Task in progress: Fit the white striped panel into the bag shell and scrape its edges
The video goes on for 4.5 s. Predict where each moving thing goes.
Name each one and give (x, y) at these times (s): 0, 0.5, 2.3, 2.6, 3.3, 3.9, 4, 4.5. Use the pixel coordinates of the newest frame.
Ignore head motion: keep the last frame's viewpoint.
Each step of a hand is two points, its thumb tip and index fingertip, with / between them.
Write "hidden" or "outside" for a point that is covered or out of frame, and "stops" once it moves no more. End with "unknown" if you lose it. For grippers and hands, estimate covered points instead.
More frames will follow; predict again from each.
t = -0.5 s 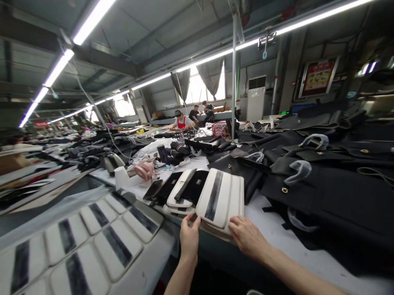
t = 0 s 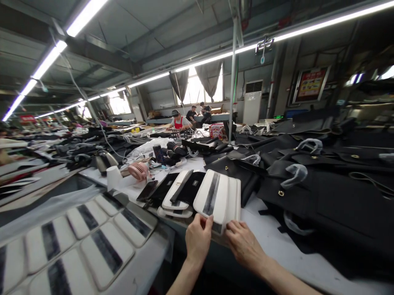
white panel with dark stripe: (231, 202) (220, 203) hidden hidden hidden outside outside outside
white panel with dark stripe: (212, 194) (205, 174) (190, 181) (198, 190) stops
left hand: (212, 213)/(207, 221) (191, 176)/(193, 176) (186, 208)/(184, 205) (193, 204)/(186, 202) outside/(235, 290) outside outside outside

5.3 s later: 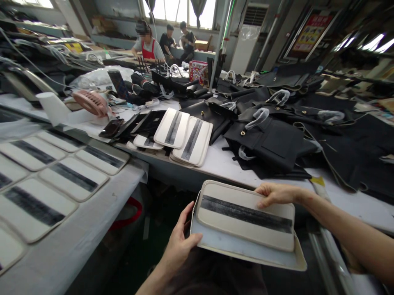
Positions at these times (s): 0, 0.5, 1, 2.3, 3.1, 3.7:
cream-rimmed bag shell: (246, 244) (244, 240) (246, 235) (261, 227) (262, 225) (262, 222)
white panel with dark stripe: (245, 215) (245, 226) (243, 222) (252, 226) stops
left hand: (200, 234)/(193, 203) (201, 231)/(192, 202) (196, 223)/(190, 207) (199, 206)/(200, 210) (195, 209)/(196, 206) (200, 207)/(196, 208)
right hand: (263, 212)/(256, 211) (249, 212)/(246, 204) (221, 223)/(213, 205) (216, 230)/(209, 212) stops

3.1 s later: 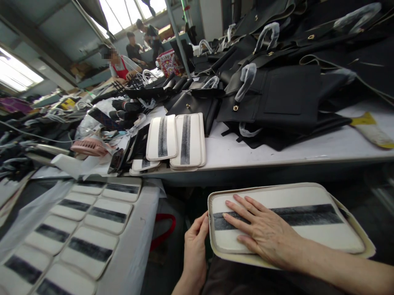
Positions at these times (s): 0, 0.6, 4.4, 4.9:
cream-rimmed bag shell: (286, 229) (286, 229) (277, 213) (275, 214)
left hand: (207, 219)/(211, 213) (212, 215)/(211, 215) (329, 249)/(340, 231) (337, 255)/(371, 247)

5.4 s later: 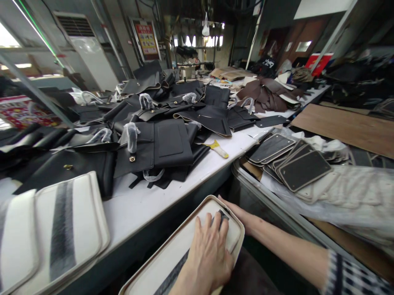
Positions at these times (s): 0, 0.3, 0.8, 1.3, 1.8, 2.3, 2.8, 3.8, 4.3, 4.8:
cream-rimmed bag shell: (185, 254) (182, 258) (183, 258) (184, 257) (184, 254) (184, 257) (182, 258) (182, 267) (193, 268) (189, 273)
white panel with dark stripe: (186, 256) (184, 260) (185, 260) (186, 258) (185, 256) (185, 259) (183, 260) (184, 265) (191, 267) (187, 263)
left hand: (229, 252)/(229, 224) (229, 252)/(227, 225) (228, 250)/(225, 228) (218, 222)/(224, 213) (216, 221)/(222, 216) (216, 221)/(224, 215) (217, 220)/(224, 215) (208, 243)/(214, 245) unknown

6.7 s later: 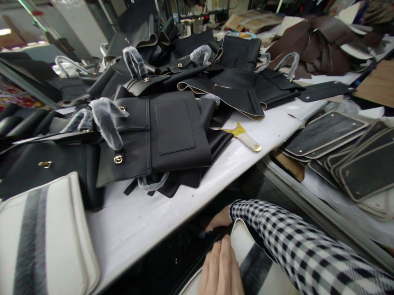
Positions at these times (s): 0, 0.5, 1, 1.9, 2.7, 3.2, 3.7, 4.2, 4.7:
cream-rimmed bag shell: (231, 266) (231, 267) outside outside outside outside outside outside outside
white panel with dark stripe: hidden (237, 274) outside outside outside outside outside outside outside
right hand: (196, 215)/(200, 218) (207, 235)/(211, 235) (189, 236)/(198, 238) (169, 267)/(193, 262) (165, 288)/(191, 276) outside outside outside outside

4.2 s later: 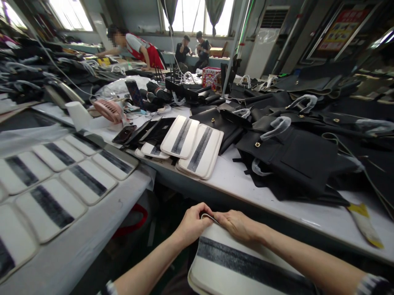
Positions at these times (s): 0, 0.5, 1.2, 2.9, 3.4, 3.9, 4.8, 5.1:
cream-rimmed bag shell: (246, 269) (254, 275) (258, 274) (238, 265) (252, 269) (241, 270) (251, 280) (250, 281)
white panel with dark stripe: (249, 265) (255, 268) (256, 264) (241, 260) (254, 265) (245, 261) (256, 268) (256, 268)
left hand: (210, 221)/(212, 218) (216, 212)/(210, 217) (221, 222)/(219, 222) outside outside outside outside outside
right hand: (216, 216)/(210, 223) (215, 220)/(210, 219) (286, 243)/(269, 233) outside/(263, 267) unknown

